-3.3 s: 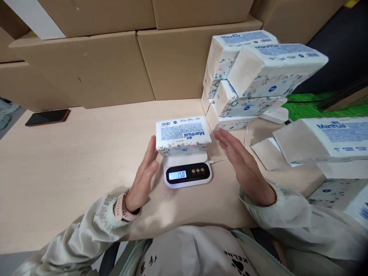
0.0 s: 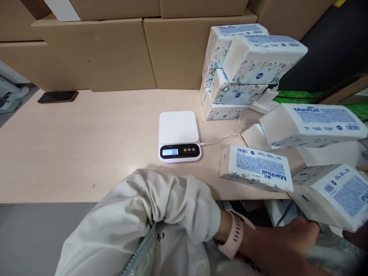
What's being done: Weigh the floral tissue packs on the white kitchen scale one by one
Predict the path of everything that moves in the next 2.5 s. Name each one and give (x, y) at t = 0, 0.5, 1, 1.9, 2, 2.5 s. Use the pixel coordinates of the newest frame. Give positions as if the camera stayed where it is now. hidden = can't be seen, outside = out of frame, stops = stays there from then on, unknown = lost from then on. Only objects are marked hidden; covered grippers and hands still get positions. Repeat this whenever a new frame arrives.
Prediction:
floral Manhua tissue pack: (332, 195) (283, 178) (199, 147) (178, 116) stops

